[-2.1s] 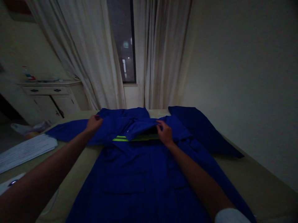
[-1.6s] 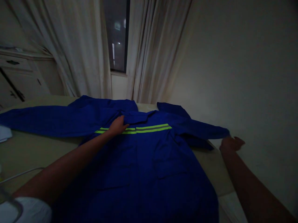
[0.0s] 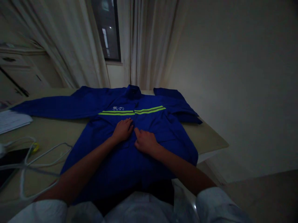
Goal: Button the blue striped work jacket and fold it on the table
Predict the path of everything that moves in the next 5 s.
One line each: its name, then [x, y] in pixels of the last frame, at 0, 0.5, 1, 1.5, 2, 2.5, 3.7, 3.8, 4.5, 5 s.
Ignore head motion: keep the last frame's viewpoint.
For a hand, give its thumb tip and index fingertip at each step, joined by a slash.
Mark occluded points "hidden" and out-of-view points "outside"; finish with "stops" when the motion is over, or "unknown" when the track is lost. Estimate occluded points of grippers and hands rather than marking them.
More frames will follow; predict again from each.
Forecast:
left hand: [132, 125]/[133, 120] [136, 123]/[138, 119] [134, 130]/[139, 127] [137, 129]/[139, 129] [132, 127]/[136, 122] [128, 126]/[133, 120] [128, 126]/[134, 121] [127, 126]/[134, 121] [135, 120]/[137, 120] [135, 120]/[137, 119]
right hand: [136, 140]/[136, 131] [137, 137]/[136, 128] [139, 134]/[139, 133] [140, 134]/[140, 133] [142, 134]/[143, 134] [137, 121]/[138, 120] [139, 120]/[140, 117] [139, 120]/[140, 117] [140, 121]/[140, 120] [140, 121]/[140, 121]

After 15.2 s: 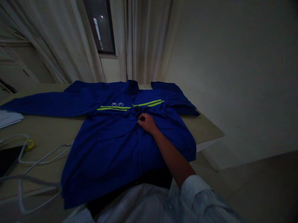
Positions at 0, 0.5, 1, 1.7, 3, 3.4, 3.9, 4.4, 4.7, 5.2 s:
blue work jacket with yellow-green stripes: [133, 121] [133, 121] [136, 119] [135, 121] [136, 122] stops
right hand: [139, 121]/[139, 120] [138, 121]/[139, 120] [140, 120]/[141, 120] [142, 120]/[141, 120] [147, 119]/[146, 117] [146, 144]/[145, 139] [149, 140]/[148, 140] [148, 137]/[146, 137] [148, 139]/[147, 140] [147, 138]/[146, 137]

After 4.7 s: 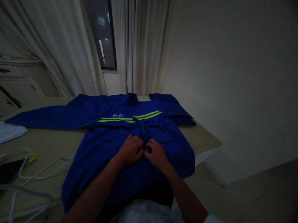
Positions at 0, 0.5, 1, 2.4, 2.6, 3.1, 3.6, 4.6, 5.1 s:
left hand: [141, 149]/[141, 150] [140, 149]/[139, 149] [140, 150]/[140, 149] [137, 136]/[136, 138] [137, 136]/[137, 138] [137, 136]/[136, 138] [137, 138]/[136, 139] [138, 141]/[139, 141] [138, 141]/[139, 142]
right hand: [146, 150]/[145, 151] [145, 150]/[144, 148] [146, 150]/[144, 148] [140, 135]/[141, 134] [140, 136]/[141, 135] [139, 135]/[139, 134] [141, 136]/[141, 137] [143, 140]/[143, 141] [144, 139]/[144, 138]

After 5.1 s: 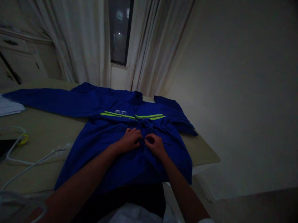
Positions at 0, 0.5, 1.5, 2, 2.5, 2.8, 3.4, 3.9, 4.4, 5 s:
blue work jacket with yellow-green stripes: [136, 131] [136, 131] [137, 132] [137, 132] [137, 132] [138, 133] [140, 136] [137, 135] [135, 133] [134, 127]
left hand: [139, 142]/[139, 142] [141, 140]/[141, 141] [142, 148]/[140, 147] [142, 147]/[140, 144] [144, 149]/[140, 145] [142, 145]/[141, 144] [134, 169]/[140, 149] [131, 154]/[133, 147] [138, 127]/[136, 122] [135, 100]/[134, 94]
right hand: [145, 141]/[145, 140] [145, 142]/[145, 140] [144, 143]/[144, 143] [144, 143]/[144, 143] [143, 144]/[144, 144] [147, 145]/[148, 144] [151, 162]/[148, 157] [132, 203]/[133, 170] [128, 193]/[133, 159] [131, 138]/[130, 126]

